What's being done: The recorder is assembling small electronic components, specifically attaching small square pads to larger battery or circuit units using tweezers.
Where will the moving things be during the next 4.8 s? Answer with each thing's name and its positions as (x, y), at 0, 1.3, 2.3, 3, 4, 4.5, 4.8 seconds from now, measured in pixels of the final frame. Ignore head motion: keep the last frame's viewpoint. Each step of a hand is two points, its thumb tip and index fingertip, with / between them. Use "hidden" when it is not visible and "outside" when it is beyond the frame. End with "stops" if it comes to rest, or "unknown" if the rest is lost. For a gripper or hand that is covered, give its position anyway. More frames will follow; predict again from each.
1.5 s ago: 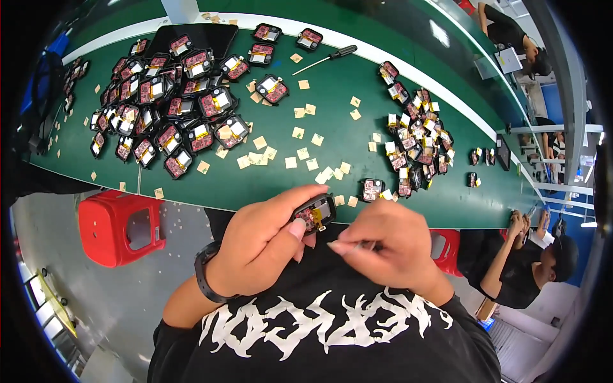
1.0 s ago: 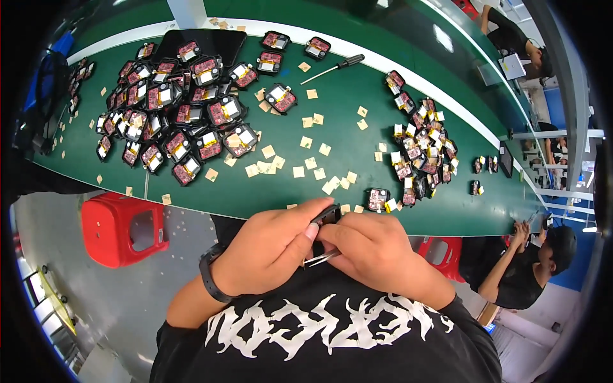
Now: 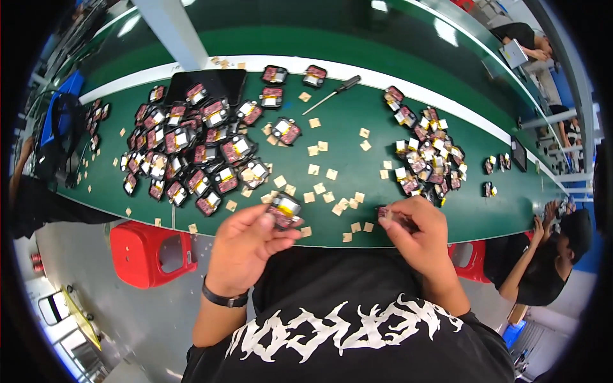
metal tweezers: (397, 218) hidden (379, 233) (379, 214) (365, 226) (370, 221) (372, 230)
black circuit unit with battery: (387, 214) (380, 227) (376, 226) (343, 219) (352, 226) stops
left hand: (265, 214)/(283, 204) (135, 151)/(143, 138) (260, 136)/(255, 118) (338, 223)/(345, 203) (340, 230)/(347, 210) stops
right hand: (383, 224)/(389, 212) (378, 240)/(383, 213) (375, 241)/(379, 213) (370, 227)/(376, 213) (374, 233)/(380, 231) (369, 234)/(373, 223) (359, 245)/(367, 227)

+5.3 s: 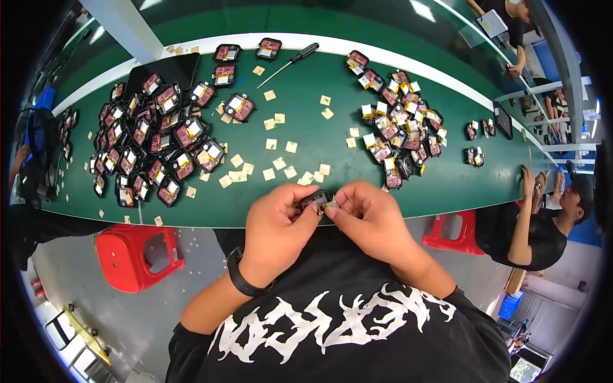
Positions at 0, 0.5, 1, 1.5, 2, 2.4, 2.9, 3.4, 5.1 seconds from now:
metal tweezers: (343, 204) (346, 202) (340, 189) (345, 183) (332, 204) (376, 80) (353, 73) hidden (296, 184)
black circuit unit with battery: (316, 203) (314, 198) (310, 196) (309, 198) (309, 217) (167, 193) (115, 124) hidden hidden
black circuit unit with battery: (357, 62) (357, 62) (357, 62) (357, 62) (357, 62) (357, 62) (346, 79) (286, 195) (272, 182)
left hand: (312, 208)/(316, 192) (312, 206)/(316, 191) (306, 204)/(311, 189) (307, 209)/(315, 188) (304, 228)/(310, 215) (163, 195)/(167, 184) (118, 127)/(114, 125) (249, 191)/(252, 148) (265, 183)/(272, 165)
right hand: (330, 211)/(337, 207) (325, 206)/(332, 208) (320, 202)/(321, 199) (313, 199)/(326, 196) (315, 220)/(322, 218) (362, 86)/(378, 71) (348, 93)/(350, 69) (312, 202)/(276, 176) (301, 193)/(305, 180)

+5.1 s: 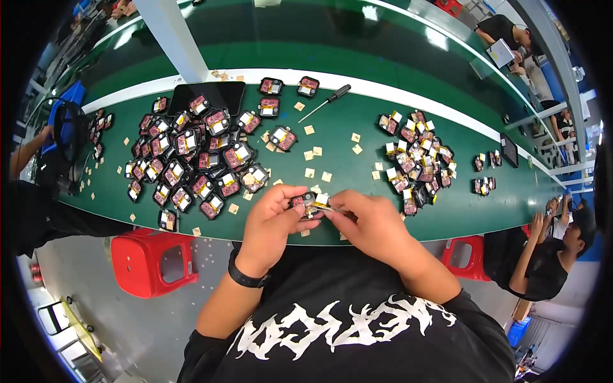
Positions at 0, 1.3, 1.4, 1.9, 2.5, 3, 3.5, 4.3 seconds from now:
metal tweezers: (328, 208) (324, 215) (325, 216) (333, 220) (341, 209) (341, 202) stops
black circuit unit with battery: (306, 205) (314, 211) (314, 211) (315, 215) (312, 208) (312, 211) (312, 208) (314, 218)
left hand: (300, 206)/(306, 190) (307, 214)/(317, 199) (306, 214)/(317, 199) (307, 213)/(317, 200) (307, 214)/(306, 200) (307, 218)/(309, 204) (306, 218)/(310, 199) (311, 222)/(317, 212)
right hand: (331, 216)/(336, 205) (351, 228)/(348, 220) (349, 228)/(346, 220) (337, 226)/(346, 217) (322, 216)/(325, 213) (320, 215)/(317, 214) (316, 210)/(327, 212) (320, 215)/(322, 216)

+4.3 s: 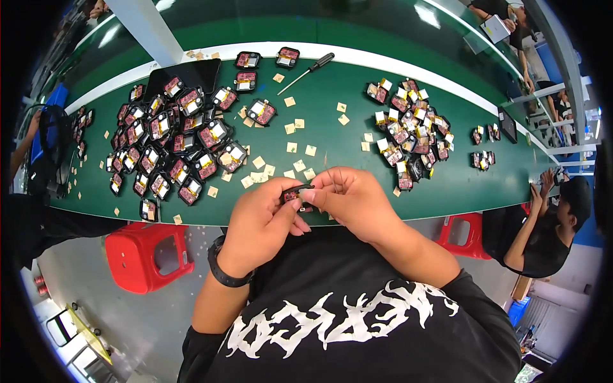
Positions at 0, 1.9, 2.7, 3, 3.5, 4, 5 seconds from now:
metal tweezers: (328, 177) (365, 92) (354, 191) (345, 221) (322, 218) (343, 175) (311, 201)
black circuit unit with battery: (378, 92) (366, 100) (296, 208) (314, 196) (317, 183) (286, 194) (300, 209)
left hand: (296, 202)/(303, 191) (140, 169)/(115, 151) (289, 209)/(300, 187) (264, 184)/(313, 175) (265, 176)/(314, 168) (288, 199)/(282, 180) (301, 216)/(298, 189)
right hand: (305, 194)/(307, 194) (362, 112)/(362, 88) (341, 205)/(347, 197) (330, 228)/(329, 214) (313, 230)/(303, 215) (335, 188)/(333, 175) (327, 206)/(327, 199)

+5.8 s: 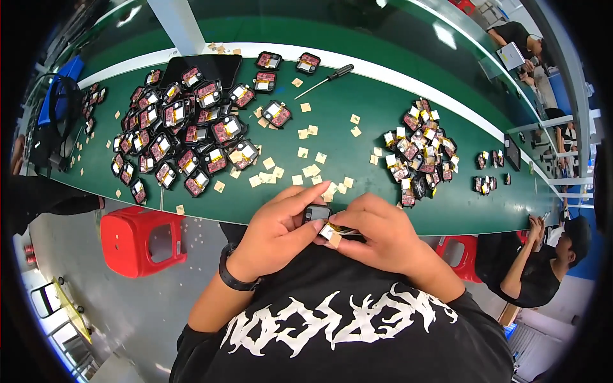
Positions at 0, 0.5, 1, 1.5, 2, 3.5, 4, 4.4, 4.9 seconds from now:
metal tweezers: (349, 233) (354, 217) (355, 215) (351, 215) (356, 201) (365, 215) (372, 211) (381, 176) (387, 142)
black circuit unit with battery: (318, 217) (326, 207) (329, 208) (327, 209) (325, 209) (325, 221) (326, 215) (183, 143) hidden
small beige square pad: (334, 239) (336, 212) (337, 213) (331, 214) (343, 192) (353, 208) (355, 209) hidden hidden
left hand: (318, 222)/(329, 180) (320, 222)/(324, 174) (321, 218)/(326, 170) (316, 213)/(325, 194) (315, 219)/(326, 195) (312, 239)/(329, 197) (310, 225)/(322, 189) (185, 152)/(178, 144) (191, 136)/(165, 111)
right hand: (337, 242)/(334, 221) (343, 225)/(344, 215) (341, 220)/(344, 215) (340, 220)/(343, 215) (328, 213)/(338, 208) (337, 216)/(339, 222) (351, 213)/(353, 203) (395, 153)/(406, 122) (384, 153)/(388, 132)

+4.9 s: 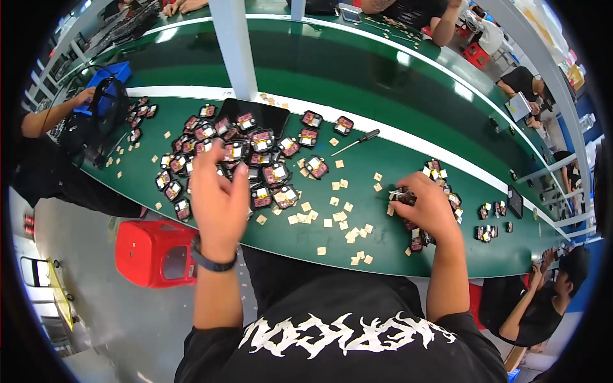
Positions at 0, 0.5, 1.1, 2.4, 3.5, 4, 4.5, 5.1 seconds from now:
metal tweezers: (400, 195) (374, 214) (358, 227) (364, 232) (361, 239) (360, 243) (354, 228) (359, 232)
black circuit unit with battery: (404, 197) (341, 223) (336, 222) (346, 231) (348, 237) (349, 235) (344, 229) (343, 226)
left hand: (243, 174)/(224, 148) (346, 232)/(346, 205) (345, 231)/(345, 218) (340, 241)/(354, 217) (344, 243)/(351, 215) (344, 245)/(352, 214) (343, 240)/(346, 213) (340, 235)/(346, 215)
right hand: (397, 205)/(402, 187) (360, 219)/(364, 211) (366, 236)/(374, 229) (362, 241)/(356, 223) (354, 237)/(356, 229) stops

